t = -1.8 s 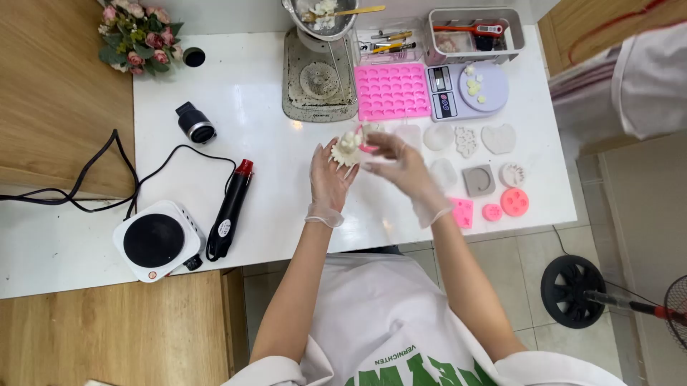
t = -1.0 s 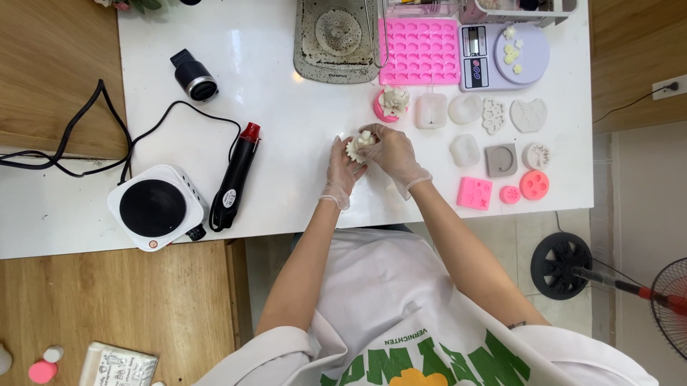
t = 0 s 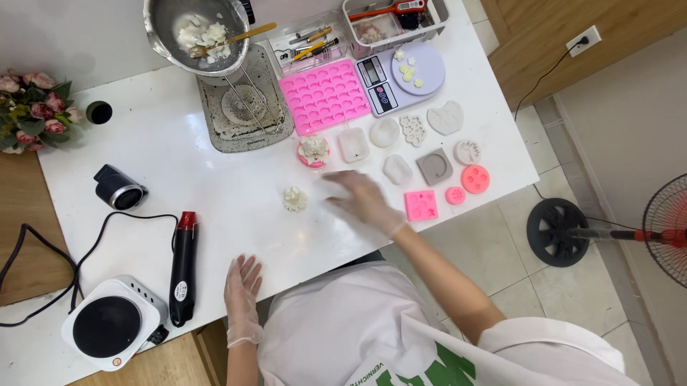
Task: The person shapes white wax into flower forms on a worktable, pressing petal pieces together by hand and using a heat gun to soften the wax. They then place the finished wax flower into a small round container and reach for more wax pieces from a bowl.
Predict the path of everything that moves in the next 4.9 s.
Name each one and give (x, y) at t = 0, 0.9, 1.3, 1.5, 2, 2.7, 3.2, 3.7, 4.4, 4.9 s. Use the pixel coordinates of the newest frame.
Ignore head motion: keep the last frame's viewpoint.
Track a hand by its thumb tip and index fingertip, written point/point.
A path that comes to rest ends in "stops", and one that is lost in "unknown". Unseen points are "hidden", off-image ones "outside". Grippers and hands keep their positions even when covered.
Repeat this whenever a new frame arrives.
small white wax flower: (398, 55) (400, 47) (385, 73) (340, 162) (317, 197) (309, 193) (310, 192) (311, 193) (309, 196) (306, 202)
left hand: (233, 264)/(244, 255) (241, 243)/(246, 241) (251, 254)/(257, 247) (254, 260)/(257, 252) (253, 297)/(255, 283) (255, 308)/(255, 294) (253, 307)/(253, 294) (254, 307)/(255, 294) (260, 301)/(263, 290) (256, 308)/(263, 293)
right hand: (329, 203)/(326, 177) (392, 54)/(406, 49) (380, 87)/(390, 74) (343, 172)/(346, 159) (319, 209)/(317, 192) (314, 200)/(312, 185) (314, 200)/(312, 186) (313, 203)/(312, 187) (309, 207)/(311, 188) (307, 213)/(308, 196)

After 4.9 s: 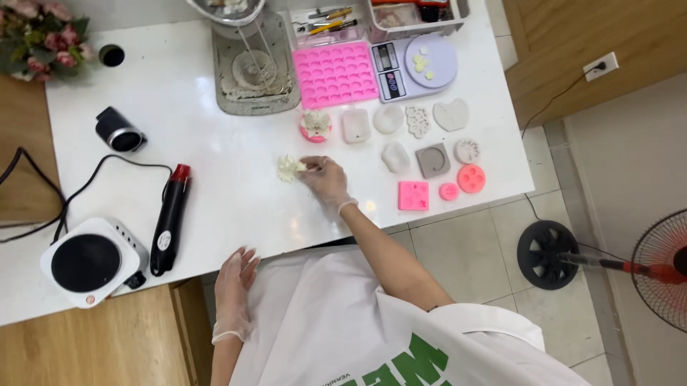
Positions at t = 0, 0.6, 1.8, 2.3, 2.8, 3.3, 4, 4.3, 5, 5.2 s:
small white wax flower: (299, 167) (304, 164) (304, 166) (331, 167) (449, 76) (442, 65) stops
small pale yellow wax flower: (419, 68) (419, 68) (419, 68) (419, 68) (419, 68) (419, 68) (419, 68) (419, 68) (405, 56) (408, 45)
left hand: (236, 258)/(245, 248) (248, 252)/(252, 245) (244, 257)/(255, 247) (246, 261)/(252, 253) (241, 248)/(250, 247) (246, 240)/(254, 241) (247, 236)/(255, 237) (247, 234)/(256, 237) (250, 232)/(258, 232) (256, 227)/(263, 226)
right hand: (300, 178)/(302, 163) (299, 174)/(306, 160) (300, 181)/(306, 158) (329, 178)/(332, 162) (443, 84)/(451, 75) (429, 71)/(438, 56) (405, 72)/(415, 63) (404, 69)/(413, 69) (403, 66)/(409, 63) (407, 55)/(415, 51)

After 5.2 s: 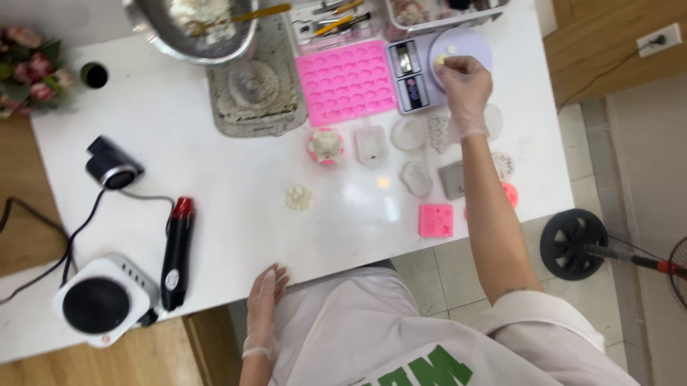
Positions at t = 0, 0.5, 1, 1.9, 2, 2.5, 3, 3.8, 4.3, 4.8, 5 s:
small pale yellow wax flower: (439, 60) (322, 189) (322, 185) (322, 184) (320, 185) (320, 188) (319, 189) (321, 188) (299, 254) (228, 311) (217, 337)
left hand: (269, 275)/(277, 266) (274, 277)/(278, 267) (265, 292)/(267, 279) (267, 289)/(269, 277) (267, 289)/(269, 277) (269, 289)/(271, 278) (268, 289)/(271, 278) (278, 279)/(279, 270) (286, 254)/(300, 238) (215, 308)/(229, 285) (205, 333)/(218, 314)
right hand: (436, 68)/(445, 61) (320, 192)/(325, 184) (323, 187)/(330, 180) (323, 187)/(327, 179) (323, 189)/(327, 180) (322, 192)/(327, 184) (323, 187)/(326, 184) (320, 195)/(323, 183) (297, 265)/(296, 263) (245, 258)/(253, 247) (184, 243)/(228, 226)

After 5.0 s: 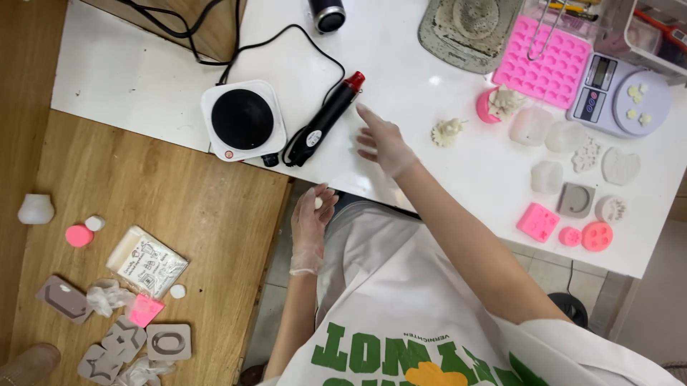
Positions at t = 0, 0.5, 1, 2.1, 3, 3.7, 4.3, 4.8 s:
small pale yellow wax flower: (318, 203) (304, 209) (320, 170) (426, 172) (448, 114) (419, 185) (414, 198) (418, 186)
black heat gun with red nozzle: (324, 120) (350, 122) (396, 175) (550, 194) (566, 216) (609, 183) (598, 152) (590, 137)
left hand: (312, 192)/(324, 186) (296, 199)/(307, 191) (306, 162)/(325, 148) (427, 147)/(436, 161) (449, 98)/(454, 94) (420, 202)/(428, 168) (421, 210)/(425, 189) (426, 197)/(428, 178)
right hand: (358, 104)/(371, 120) (333, 126)/(364, 105) (406, 152)/(391, 142) (524, 195)/(541, 172) (524, 226)/(562, 190) (622, 148)/(639, 125) (609, 121)/(646, 118) (609, 112)/(643, 117)

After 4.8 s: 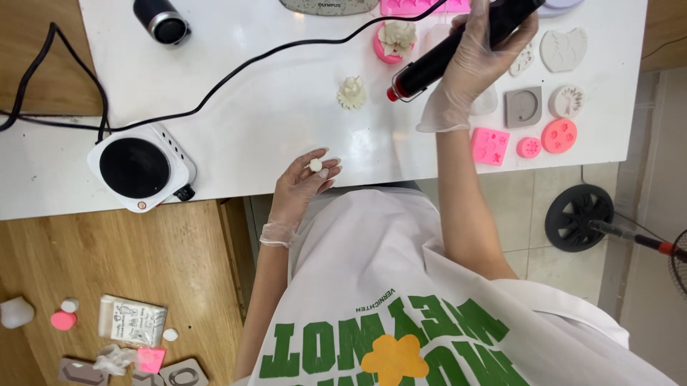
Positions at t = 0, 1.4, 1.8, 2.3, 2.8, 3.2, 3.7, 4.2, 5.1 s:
small pale yellow wax flower: (316, 165) (366, 126) (308, 141) (289, 155) (298, 155) (298, 155) (298, 155) (312, 147) (345, 131)
black heat gun with red nozzle: (464, 45) (522, 55) (471, 31) (432, 52) (425, 49) (425, 50) (426, 50) (450, 51) (454, 65)
left hand: (326, 174)/(325, 151) (373, 141)/(378, 119) (314, 154)/(315, 132) (300, 165)/(298, 147) (308, 164)/(307, 147) (306, 166)/(305, 148) (307, 166)/(306, 147) (318, 159)/(320, 142) (350, 144)/(351, 129)
right hand: (477, 5)/outside (566, 20)/outside outside (445, 17)/(473, 15) (432, 19)/(459, 15) (432, 17)/(459, 15) (432, 19)/(459, 16) (462, 16)/(491, 1) (452, 48)/(500, 6)

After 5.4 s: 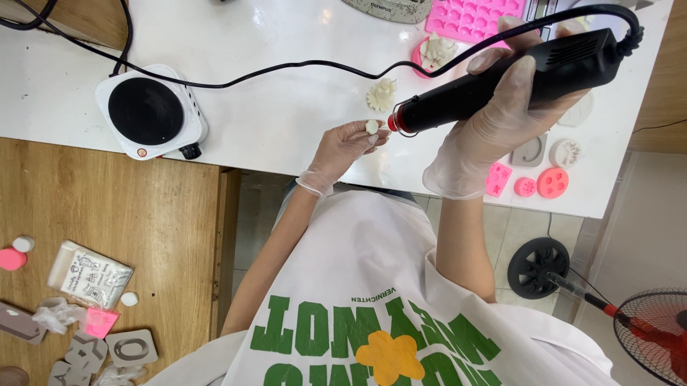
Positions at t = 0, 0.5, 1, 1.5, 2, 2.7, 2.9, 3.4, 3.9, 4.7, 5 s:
small pale yellow wax flower: (371, 127) (369, 128) (293, 148) (238, 136) (257, 132) (365, 125) (393, 127) (420, 142) (406, 117) (391, 102) (393, 104)
black heat gun with red nozzle: (507, 81) (501, 79) (319, 54) (281, 87) (281, 89) stops
left hand: (375, 138)/(378, 125) (372, 140)/(376, 126) (303, 178)/(303, 137) (203, 150)/(248, 119) (239, 135)/(265, 118) (351, 125)/(368, 110) (377, 129)/(391, 115) (404, 140)/(411, 133) (358, 139)/(363, 137) (344, 135)/(354, 136) (343, 135)/(353, 137)
right hand: (523, 59)/(570, 34) (525, 67)/(573, 34) (278, 82)/(278, 25) (252, 114)/(240, 109) (260, 116)/(231, 100) (362, 143)/(389, 110) (388, 143)/(416, 109) (409, 146)/(449, 116) (401, 123)/(421, 91) (392, 116)/(405, 78) (397, 117)/(409, 82)

